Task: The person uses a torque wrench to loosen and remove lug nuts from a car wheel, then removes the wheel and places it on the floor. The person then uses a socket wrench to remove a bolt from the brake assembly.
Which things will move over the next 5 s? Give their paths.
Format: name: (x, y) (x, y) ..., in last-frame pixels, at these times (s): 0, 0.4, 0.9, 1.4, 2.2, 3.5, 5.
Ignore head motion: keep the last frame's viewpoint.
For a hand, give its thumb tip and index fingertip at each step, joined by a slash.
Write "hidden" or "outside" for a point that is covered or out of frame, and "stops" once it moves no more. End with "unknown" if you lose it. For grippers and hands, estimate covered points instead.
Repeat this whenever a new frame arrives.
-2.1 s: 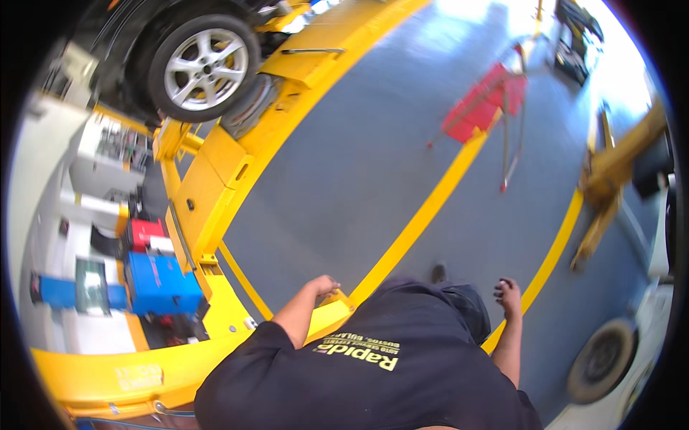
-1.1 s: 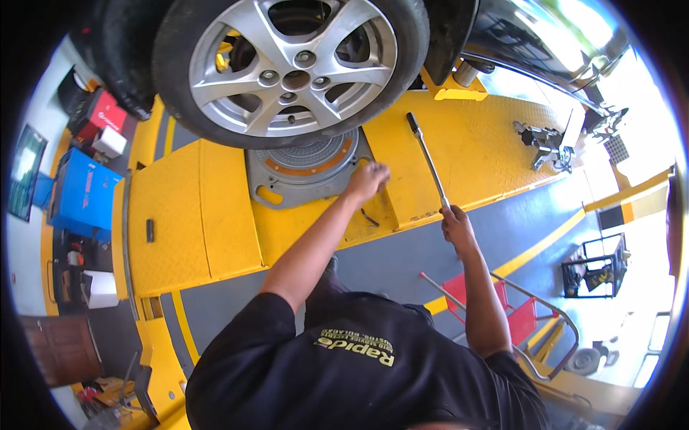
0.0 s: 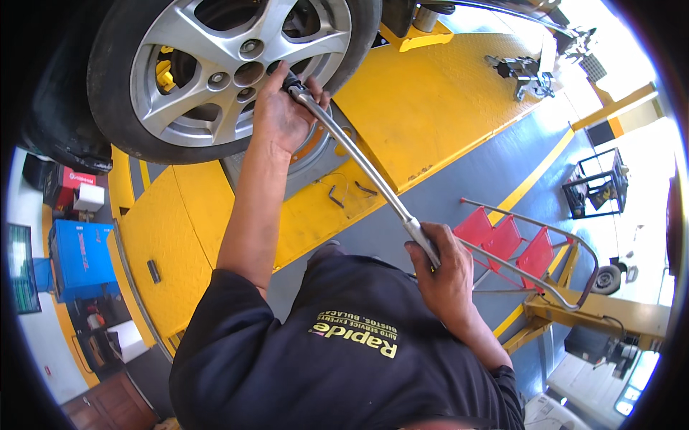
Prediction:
long steel wrench with black socket: (366, 170) (339, 164) (341, 153) (331, 161) (338, 170) (337, 173) (350, 166)
left hand: (283, 67)/(306, 76) (289, 67)/(312, 71) (289, 63)/(314, 68) (270, 58)/(287, 66) (283, 57)/(294, 65) (266, 56)/(287, 57) (281, 71)/(296, 71)
right hand: (411, 246)/(422, 234) (385, 256)/(391, 247) (397, 246)/(411, 240) (379, 255)/(387, 258) (373, 254)/(382, 251) (368, 237)/(376, 234) (387, 251)/(409, 238)

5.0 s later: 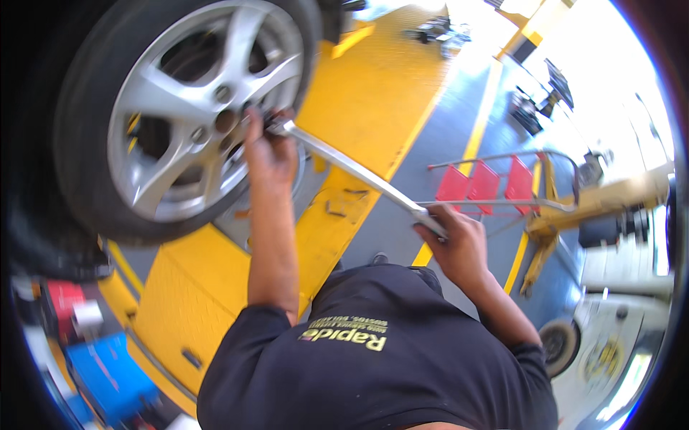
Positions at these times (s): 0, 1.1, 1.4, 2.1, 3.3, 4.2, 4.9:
long steel wrench with black socket: (353, 170) (357, 173) (377, 216) (380, 214) (355, 159) (341, 158) (356, 168)
silver lug nut: hidden hidden hidden (255, 272) (205, 331) (205, 331) hidden
left hand: (245, 113)/(260, 108) (242, 126)/(257, 112) (270, 194)/(278, 189) (267, 257)/(263, 253) (250, 107)/(274, 99) (236, 84)/(256, 76) (226, 78)/(249, 73)
right hand: (415, 227)/(426, 208) (441, 243)/(441, 234) (467, 250)/(467, 240) (493, 192)/(480, 170) (447, 223)/(430, 219) (429, 237)/(432, 226) (425, 233)/(439, 212)

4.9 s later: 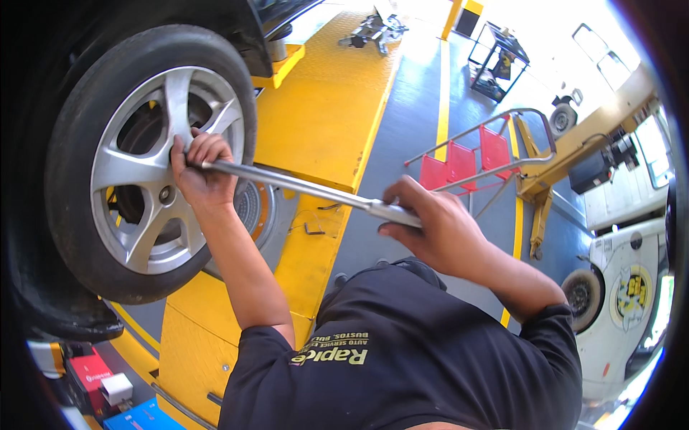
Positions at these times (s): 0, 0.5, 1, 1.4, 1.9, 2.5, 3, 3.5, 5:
long steel wrench with black socket: (301, 187) (297, 202) (293, 208) (293, 205) (296, 195) (298, 214) (292, 209) (294, 191) (335, 227)
left hand: (175, 139)/(194, 128) (162, 145)/(183, 130) (164, 151)/(187, 134) (164, 146)/(183, 133) (173, 145)/(192, 137) (160, 146)/(176, 134) (164, 147)/(183, 129) (180, 140)/(194, 137) (241, 229)/(257, 219)
right hand: (381, 228)/(392, 205) (371, 253)/(378, 246) (370, 258)/(376, 259) (366, 259)/(367, 257) (378, 241)/(384, 224) (369, 255)/(372, 246) (370, 268)/(367, 268) (381, 239)/(384, 211) (440, 258)/(434, 249)

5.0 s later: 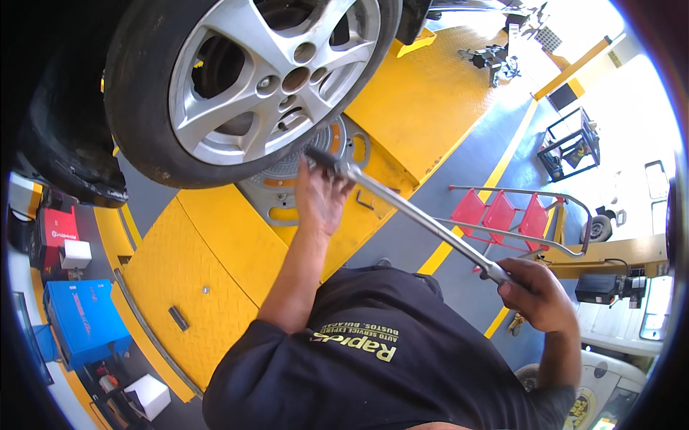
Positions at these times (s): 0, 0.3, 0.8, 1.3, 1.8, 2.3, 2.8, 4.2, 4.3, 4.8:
long steel wrench with black socket: (415, 212) (381, 177) (378, 198) (368, 209) (366, 194) (363, 193) (358, 192) (357, 200) stops
left hand: (306, 163)/(328, 163) (280, 82)/(294, 86) (257, 70)/(277, 86) (258, 73)/(277, 78) (260, 76)/(282, 81) (262, 78)/(284, 84) (265, 75)/(281, 83) (255, 80)/(281, 82) (262, 79)/(286, 85) (261, 77)/(285, 82)
right hand: (499, 287)/(490, 277) (459, 270)/(445, 256) (430, 274)/(431, 257) (416, 279)/(413, 272) (418, 266)/(414, 264) (410, 269)/(414, 263) (399, 274)/(418, 259) (398, 294)/(394, 288) (395, 284)/(401, 268) (396, 286)/(396, 273)

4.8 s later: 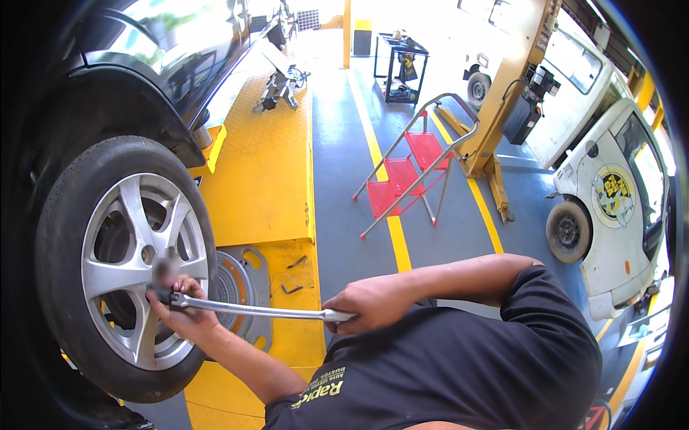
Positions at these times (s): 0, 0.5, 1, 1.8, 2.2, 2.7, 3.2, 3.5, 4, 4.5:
long steel wrench with black socket: (256, 311) (255, 311) (252, 313) (255, 315) (253, 302) (255, 309) (254, 303) (256, 311) (256, 314) (312, 294)
left hand: (145, 291)/(160, 280) (143, 294)/(157, 280) (141, 295)/(156, 285) (142, 302)/(157, 294) (144, 295)/(161, 287) (144, 288)/(161, 286) (145, 286)/(158, 287) (139, 295)/(154, 286) (142, 294)/(156, 284) (198, 292)/(205, 291)
right hand: (339, 332)/(336, 322) (344, 337)/(328, 322) (335, 336)/(332, 330) (337, 334)/(333, 325) (331, 314)/(330, 295) (339, 327)/(344, 307) (345, 316)/(338, 295) (337, 328)/(339, 327) (340, 332)/(342, 323) (395, 298)/(389, 282)

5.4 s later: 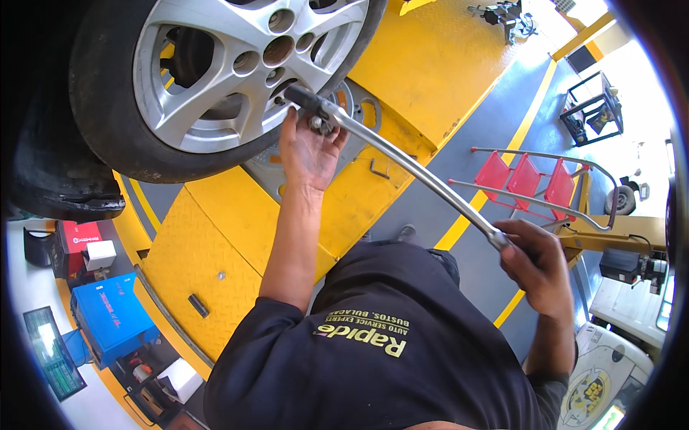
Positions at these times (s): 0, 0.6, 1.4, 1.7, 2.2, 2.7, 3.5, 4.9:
long steel wrench with black socket: (415, 169) (383, 157) (366, 161) (366, 163) (372, 178) (369, 167) (368, 165) (375, 165)
left hand: (293, 108)/(315, 105) (277, 64)/(292, 82) (286, 60)/(292, 76) (280, 72)/(284, 79) (270, 64)/(283, 79) (273, 68)/(289, 82) (318, 114)/(305, 126) (316, 112)/(303, 125)
right hand: (505, 251)/(495, 234) (450, 234)/(456, 211) (420, 249)/(428, 239) (424, 255)/(417, 254) (423, 264)/(422, 259) (427, 244)/(424, 232) (425, 245)/(427, 237) (399, 193)/(396, 205)

